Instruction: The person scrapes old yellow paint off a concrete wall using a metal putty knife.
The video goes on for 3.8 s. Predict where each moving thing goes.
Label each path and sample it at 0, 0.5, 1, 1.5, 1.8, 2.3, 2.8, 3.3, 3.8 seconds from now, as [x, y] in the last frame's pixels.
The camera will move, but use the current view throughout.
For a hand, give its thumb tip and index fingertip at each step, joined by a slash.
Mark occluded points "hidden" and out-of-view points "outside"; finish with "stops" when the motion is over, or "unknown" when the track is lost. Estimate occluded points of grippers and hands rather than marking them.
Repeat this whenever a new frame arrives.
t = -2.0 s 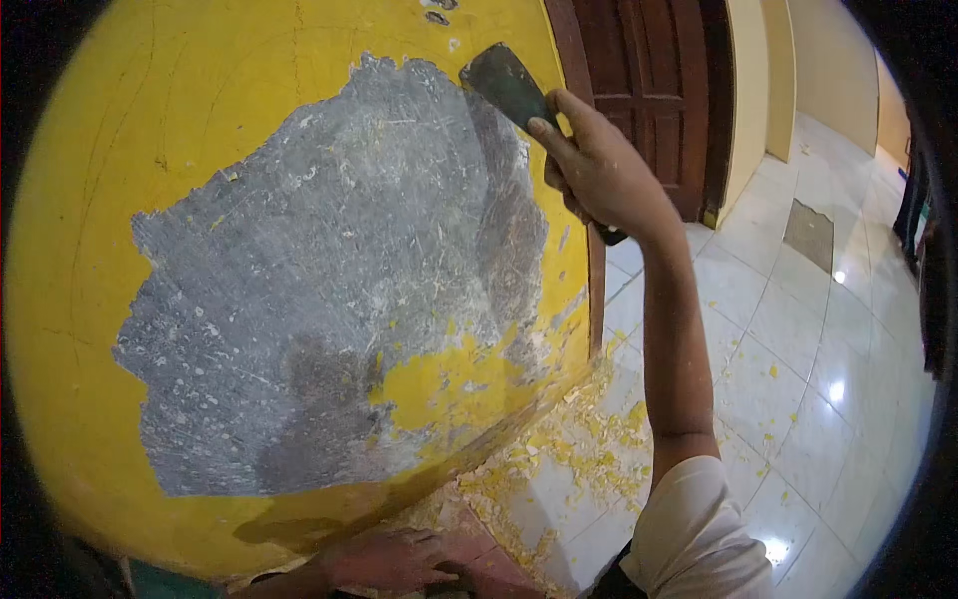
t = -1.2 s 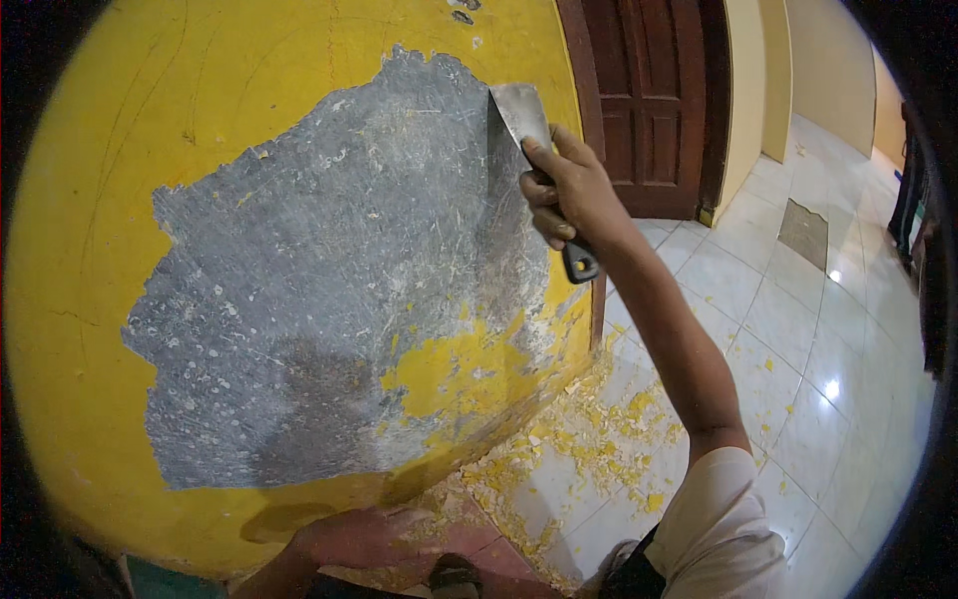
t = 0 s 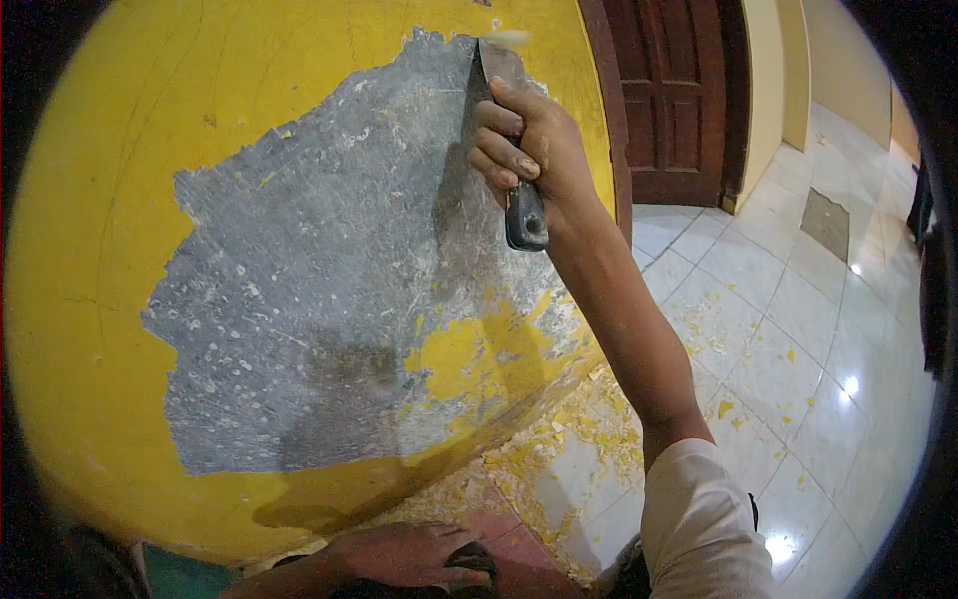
metal putty knife with black handle: [510, 135] [654, 60] [521, 128] [517, 104] [514, 123] [504, 109] [529, 96] [483, 132] [474, 128]
left hand: [472, 578]/[477, 542] [461, 575]/[466, 537] [461, 579]/[480, 537] [434, 572]/[455, 548] [452, 579]/[462, 545] [477, 547]/[469, 510] [525, 558]/[525, 506] [508, 548]/[501, 503] [508, 551]/[499, 504]
right hand: [500, 79]/[511, 107] outside/[643, 19] [493, 72]/[486, 89] [491, 40]/[519, 81] [481, 64]/[505, 87] [470, 38]/[492, 53] [515, 34]/[521, 37] [463, 65]/[475, 79] [448, 54]/[465, 69]

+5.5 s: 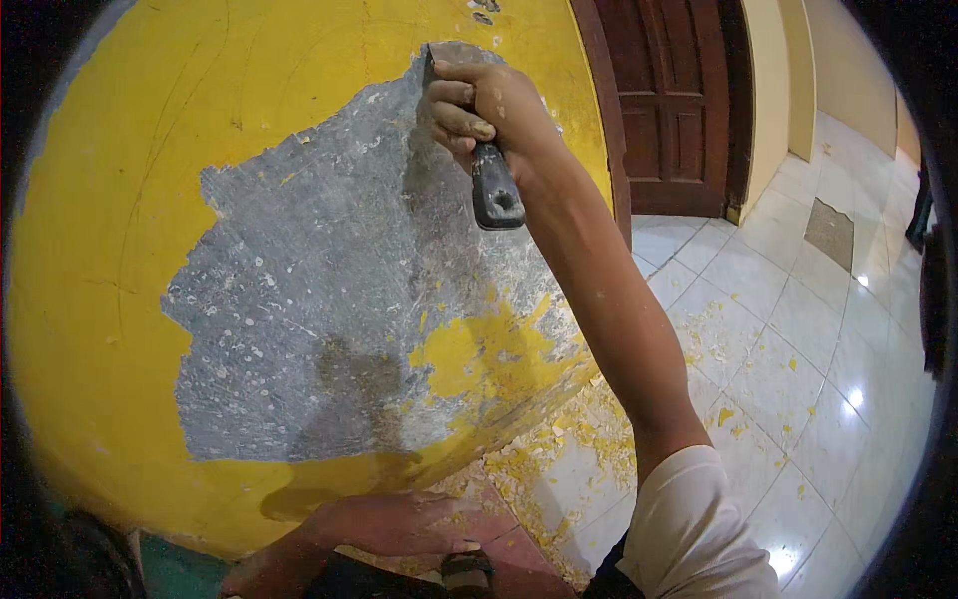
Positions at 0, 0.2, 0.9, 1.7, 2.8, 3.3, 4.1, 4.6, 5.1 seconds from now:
metal putty knife with black handle: [477, 130] [476, 132] [530, 104] [455, 134] [507, 93] [488, 149] [460, 122] [496, 278] [411, 198]
right hand: [441, 57]/[462, 87] [438, 60]/[455, 86] [499, 42]/[499, 46] [420, 65]/[436, 79] [485, 17]/[489, 30] [447, 90]/[460, 104] [407, 121]/[406, 105] [485, 296]/[483, 291] [385, 172]/[393, 190]

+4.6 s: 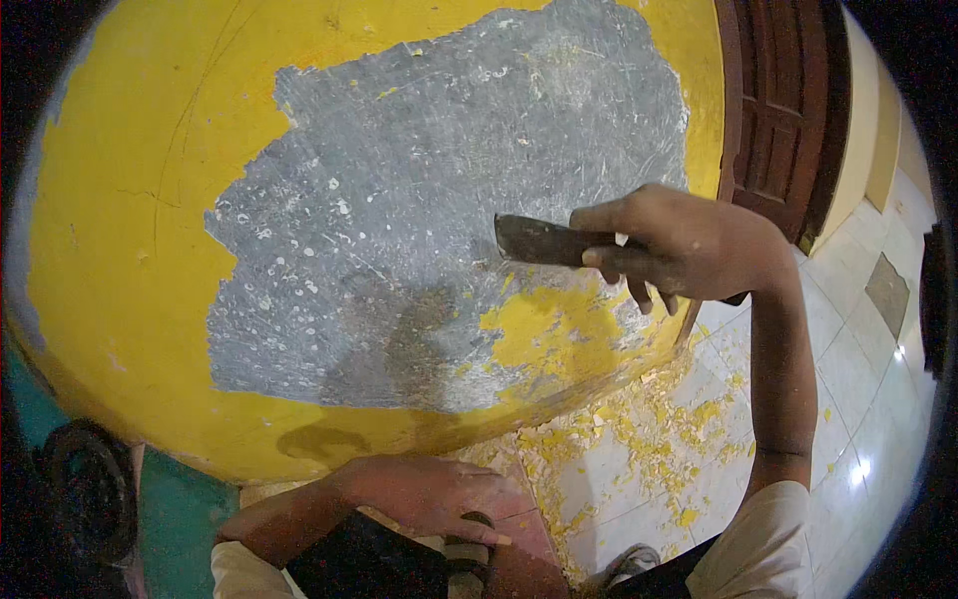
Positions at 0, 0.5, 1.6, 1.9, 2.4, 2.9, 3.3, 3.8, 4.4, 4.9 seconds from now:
metal putty knife with black handle: [617, 255] [544, 142] [510, 161] [504, 172] [462, 192] [438, 168] [434, 220] [393, 232] [382, 240] [394, 222]
left hand: [491, 544]/[514, 501] [511, 519]/[518, 487] [492, 523]/[501, 492] [512, 518]/[515, 480] [526, 519]/[530, 478] [512, 533]/[523, 490] [502, 527]/[514, 486] [491, 528]/[513, 507] [481, 533]/[495, 493] [479, 534]/[491, 501]
right hand: [603, 272]/[597, 265] [521, 104]/[522, 128] [466, 126]/[469, 126] [456, 135]/[467, 143] [421, 147]/[425, 134] [387, 123]/[395, 123] [394, 171]/[405, 155] [369, 162]/[379, 153] [357, 167]/[366, 165] [368, 149]/[377, 138]

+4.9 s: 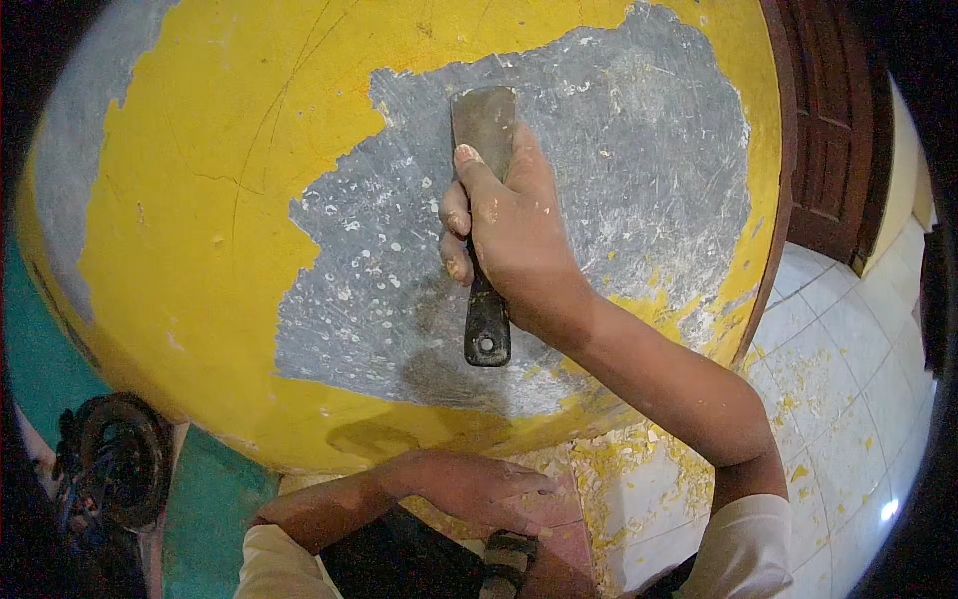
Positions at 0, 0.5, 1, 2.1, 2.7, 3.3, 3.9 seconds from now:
metal putty knife with black handle: [485, 222] [497, 195] [509, 155] [717, 262] [700, 321] [683, 367] [533, 441]
left hand: [530, 533]/[544, 503] [534, 531]/[547, 491] [534, 533]/[549, 503] [561, 528]/[570, 494] [570, 540]/[589, 501] [544, 536]/[565, 494] [521, 456]/[530, 463]
right hand: [464, 152]/[470, 143] [466, 127]/[470, 124] [466, 86]/[473, 92] [727, 274]/[699, 259] [688, 347]/[664, 317] [699, 380]/[673, 360] [552, 459]/[535, 436]

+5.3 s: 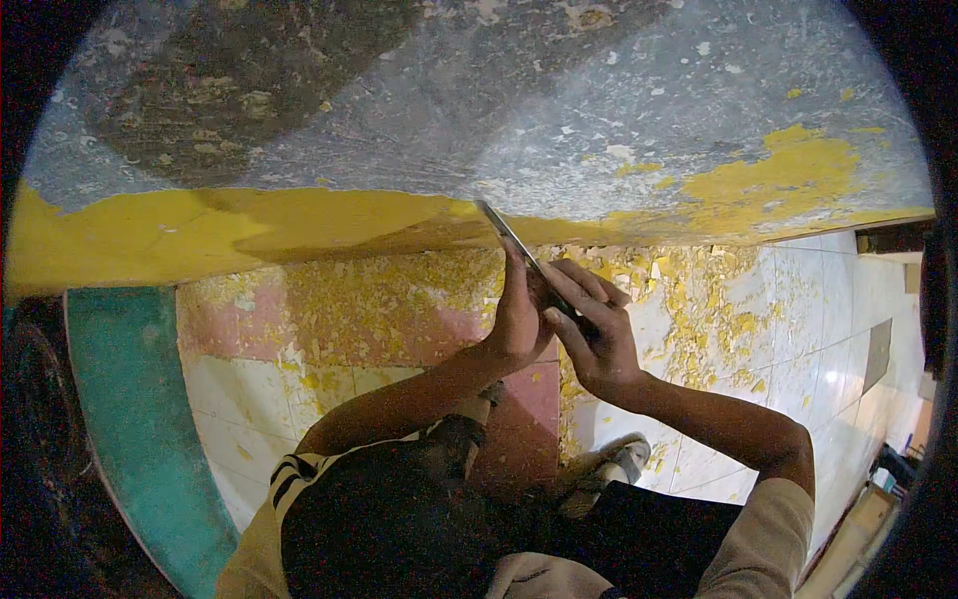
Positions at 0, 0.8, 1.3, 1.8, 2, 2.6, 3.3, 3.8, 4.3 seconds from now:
metal putty knife with black handle: [536, 270] [521, 270] [503, 270] [497, 267] [494, 262] [521, 266] [415, 242] [499, 265] [473, 263]
left hand: [500, 239]/[590, 294] [467, 230]/[539, 262] [460, 225]/[511, 267] [450, 219]/[500, 267] [450, 216]/[500, 263] [479, 230]/[535, 262] [353, 213]/[417, 220] [466, 243]/[505, 271] [423, 231]/[468, 252]
right hand: [556, 313]/[545, 268] [532, 312]/[525, 278] [518, 314]/[515, 307] [503, 315]/[499, 304] [501, 308]/[495, 288] [530, 308]/[527, 276] [451, 274]/[440, 231] [508, 310]/[505, 273] [479, 302]/[476, 275]

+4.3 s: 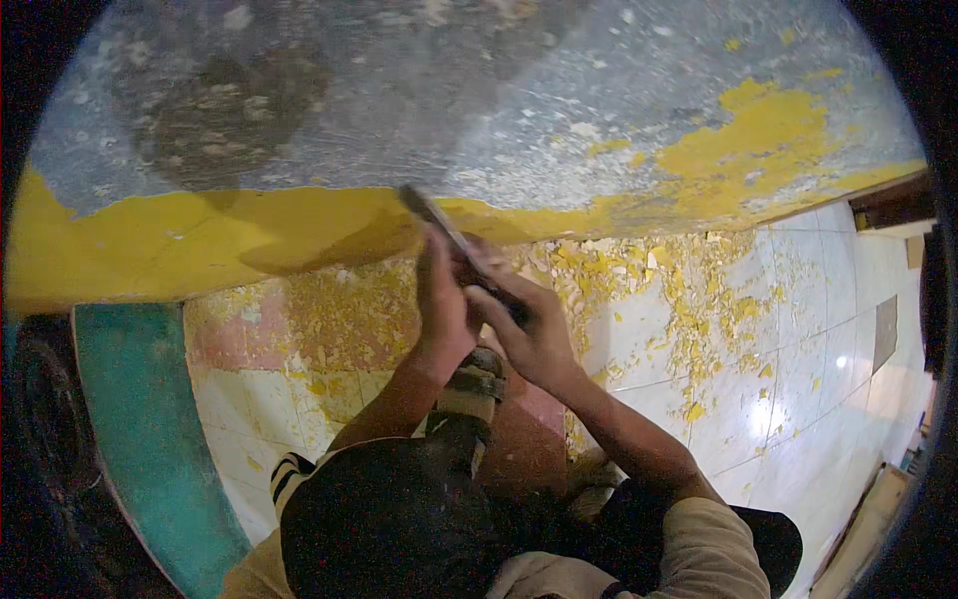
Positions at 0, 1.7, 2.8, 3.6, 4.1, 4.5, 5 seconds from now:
metal putty knife with black handle: [467, 258] [386, 230] [404, 247] [304, 246] [314, 255] [183, 253] [221, 252]
left hand: [417, 230]/[461, 248] [333, 213]/[395, 229] [341, 219]/[403, 239] [264, 227]/[303, 246] [257, 234]/[308, 250] [151, 242]/[180, 238] [190, 228]/[212, 229]
right hand: [474, 295]/[470, 269] [417, 278]/[411, 256] [415, 305]/[414, 268] [332, 306]/[334, 274] [327, 322]/[330, 289] [216, 294]/[213, 262] [256, 302]/[259, 275]

